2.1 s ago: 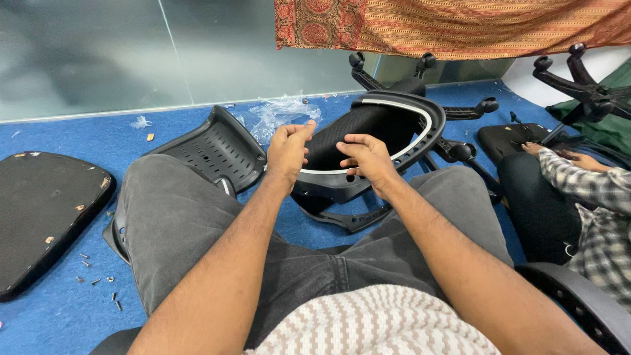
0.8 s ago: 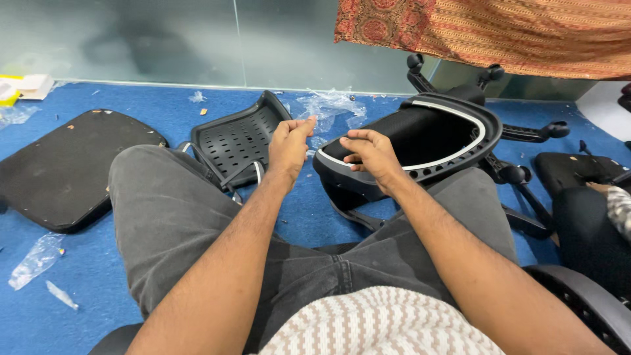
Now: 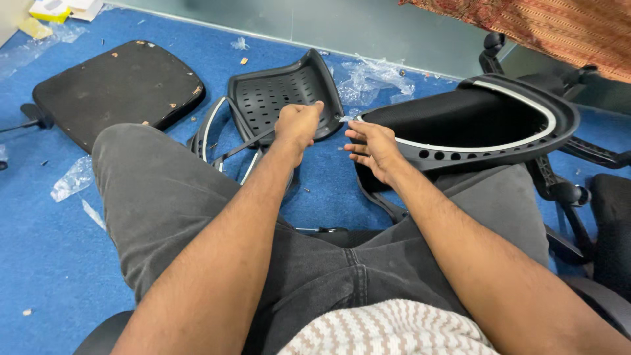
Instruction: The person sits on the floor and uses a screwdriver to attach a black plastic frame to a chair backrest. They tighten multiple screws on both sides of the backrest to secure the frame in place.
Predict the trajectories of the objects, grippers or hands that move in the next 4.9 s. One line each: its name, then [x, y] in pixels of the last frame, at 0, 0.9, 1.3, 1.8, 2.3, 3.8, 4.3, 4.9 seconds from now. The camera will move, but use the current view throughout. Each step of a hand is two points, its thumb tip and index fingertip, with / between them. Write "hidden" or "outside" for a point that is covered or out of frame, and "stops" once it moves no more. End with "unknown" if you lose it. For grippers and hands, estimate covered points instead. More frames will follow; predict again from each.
black-handled screwdriver: [324, 230] [324, 230] [324, 230] [324, 230] [294, 152] [300, 142] [313, 152] [303, 163]
black padded chair panel with plastic loop frames: [458, 123] [458, 123] [458, 123] [458, 123] [458, 123] [458, 123] [382, 76] [303, 86]
left hand: [319, 102]/[317, 121] [264, 93]/[266, 103] [280, 121]/[280, 127] [276, 148]/[269, 146] [276, 147]/[271, 148] [388, 82]/[362, 113] [329, 99]/[325, 85] [246, 79]/[237, 82]
right hand: [352, 123]/[350, 128] [338, 105]/[338, 113] [310, 150]/[312, 154] [302, 169]/[303, 160] [313, 186]/[311, 173] [320, 182]/[327, 179] [317, 176]/[328, 180] [311, 185]/[328, 186]

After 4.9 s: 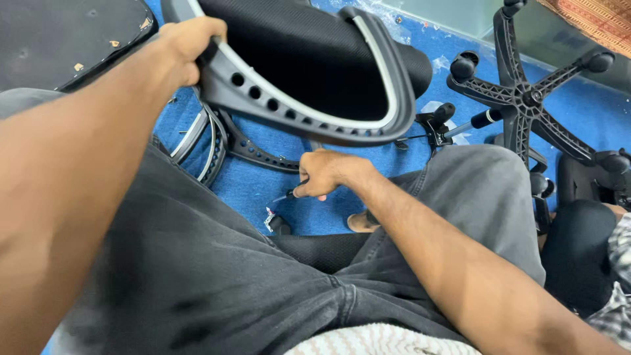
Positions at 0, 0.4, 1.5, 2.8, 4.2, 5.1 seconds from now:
black-handled screwdriver: [291, 193] [261, 245] hidden [322, 128] [110, 65] [118, 49]
black padded chair panel with plastic loop frames: [301, 64] [268, 71] [263, 115] [242, 106] [241, 116] [237, 118]
left hand: [219, 33]/[206, 33] [159, 58]/[152, 57] [148, 111]/[143, 110] [126, 70]/[112, 41] [206, 95]/[80, 64] [204, 106]/[101, 55]
right hand: [295, 196]/[316, 198] [294, 222]/[298, 210] [345, 153]/[321, 120] [329, 150]/[340, 155] [269, 66]/[267, 64] [251, 73]/[249, 71]

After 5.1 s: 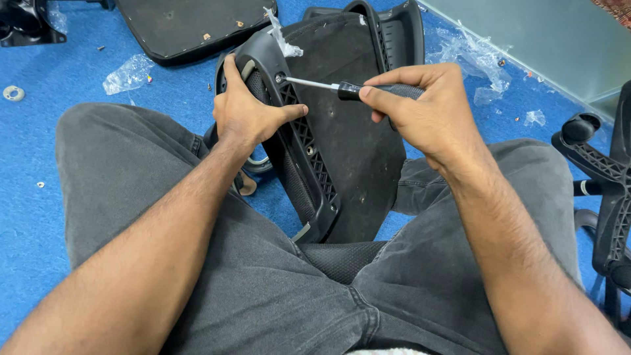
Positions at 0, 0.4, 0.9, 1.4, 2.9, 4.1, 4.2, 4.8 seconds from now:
black-handled screwdriver: [351, 91] [369, 94] [374, 97] [377, 84] [367, 99] [368, 101] [369, 100] [364, 109]
black padded chair panel with plastic loop frames: [325, 128] [337, 129] [341, 129] [339, 128] stops
small silver screw: [279, 79] [301, 89] [305, 92] [302, 94] [297, 92] [293, 95] stops
left hand: [301, 112]/[226, 53] [319, 123]/[245, 59] [320, 120]/[252, 57] [317, 123]/[244, 59] [313, 123]/[238, 59] stops
right hand: [366, 94]/[363, 91] [390, 91]/[385, 89] [393, 96]/[392, 96] [394, 84]/[399, 63] [404, 88]/[404, 76] [404, 85]/[431, 52] [404, 84]/[424, 45] [403, 93]/[407, 80]

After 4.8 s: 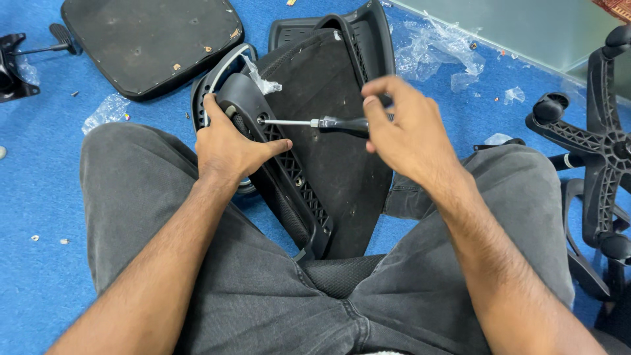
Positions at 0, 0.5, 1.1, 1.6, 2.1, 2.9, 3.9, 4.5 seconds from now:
black-handled screwdriver: [332, 124] [335, 108] [359, 104] [354, 103] [353, 102] [349, 104] stops
left hand: [286, 147]/[206, 93] [284, 145]/[205, 92] [261, 136]/[233, 87] [254, 124]/[261, 116] [250, 123]/[267, 116] [265, 145]/[265, 109] [282, 133]/[212, 88] [281, 134]/[214, 90]
right hand: [367, 106]/[370, 91] [350, 102]/[374, 59] [392, 80]/[396, 87] [386, 79]/[390, 86] [384, 80]/[387, 83] [381, 83]/[387, 85] [375, 85]/[388, 76] [369, 90]/[383, 79]

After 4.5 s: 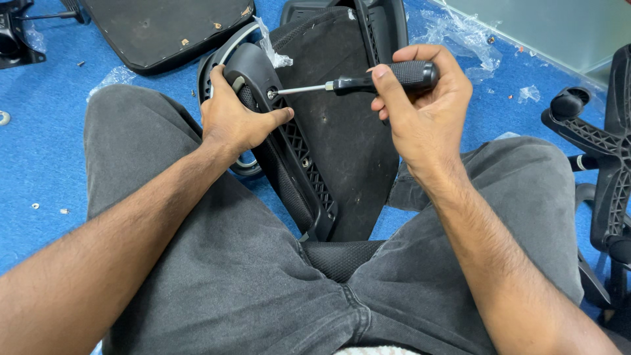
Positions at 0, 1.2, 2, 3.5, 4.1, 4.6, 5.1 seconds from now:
black-handled screwdriver: [356, 85] [350, 95] [345, 97] [348, 104] [351, 109] [372, 120] [295, 109]
small silver screw: [271, 94] [268, 102] [269, 106] [271, 108] stops
right hand: [379, 69]/[394, 58] [379, 89]/[390, 54] [362, 90]/[390, 62] [377, 91]/[385, 69] [383, 76]/[378, 105] [379, 64]/[381, 75] [268, 110]/[279, 115]

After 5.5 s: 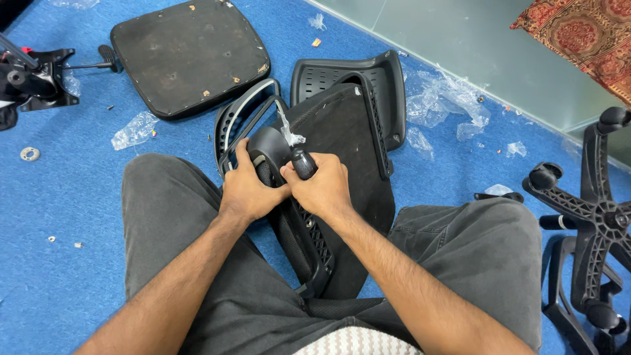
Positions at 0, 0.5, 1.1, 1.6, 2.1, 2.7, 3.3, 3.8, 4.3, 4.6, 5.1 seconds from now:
black-handled screwdriver: [305, 168] [302, 170] [304, 173] [320, 177] [350, 200] [345, 201] [338, 207] [345, 203] [343, 201] [340, 204] [341, 196]
small silver screw: [287, 170] [288, 171] [290, 171] [294, 170] [322, 178] hidden hidden hidden hidden hidden hidden
left hand: [294, 183]/[241, 138] [292, 184]/[242, 138] [291, 182]/[241, 138] [296, 190]/[238, 145] [318, 196]/[316, 181] [270, 155]/[268, 176] [166, 89]/[198, 115] [138, 160]/[153, 166] [159, 142]/[155, 145] [115, 123]/[116, 128] [55, 71]/[97, 80]
right hand: [285, 171]/[290, 170] [286, 175]/[286, 166] [284, 174]/[291, 168] [302, 170]/[308, 167] [325, 183]/[324, 177] [348, 185]/[343, 163] [337, 195]/[331, 173] [333, 184]/[335, 170] [318, 184]/[334, 166] [315, 187]/[331, 169] [343, 162]/[340, 153]

